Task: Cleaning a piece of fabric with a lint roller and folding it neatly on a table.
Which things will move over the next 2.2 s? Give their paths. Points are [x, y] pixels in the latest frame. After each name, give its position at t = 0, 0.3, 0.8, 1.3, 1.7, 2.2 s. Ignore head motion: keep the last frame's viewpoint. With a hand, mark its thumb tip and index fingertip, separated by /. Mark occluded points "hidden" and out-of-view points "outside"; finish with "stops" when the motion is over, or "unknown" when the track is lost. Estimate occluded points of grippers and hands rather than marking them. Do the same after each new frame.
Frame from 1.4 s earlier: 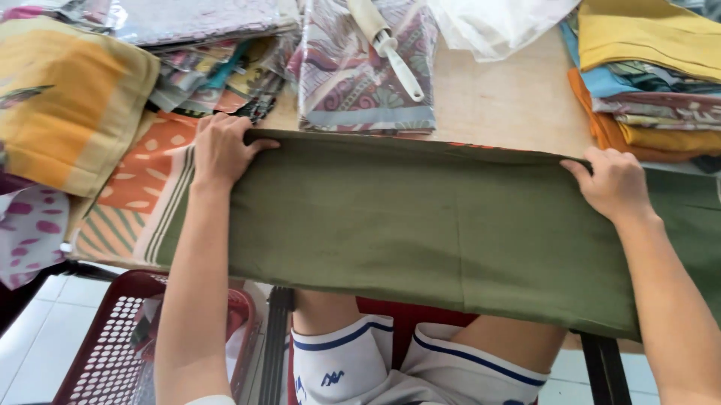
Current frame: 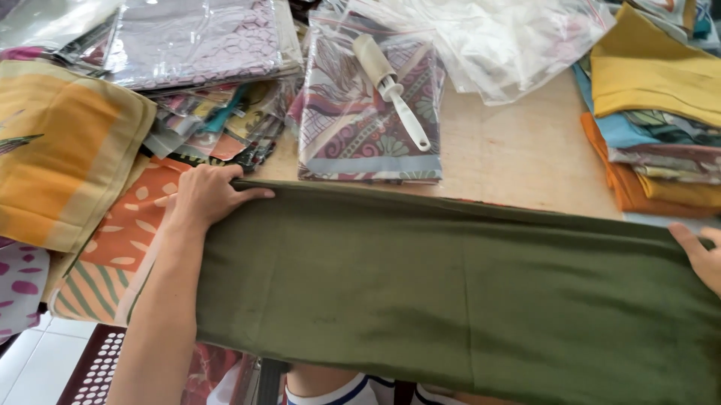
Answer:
olive green scarf with patterned ends: [460, 295] [459, 288] [456, 279] [465, 296] [463, 290] [466, 284]
left hand: [268, 195]/[228, 190] [269, 190]/[225, 186] [228, 177]/[215, 171] [291, 203]/[270, 183] [464, 373]/[467, 379] [450, 350]/[461, 367]

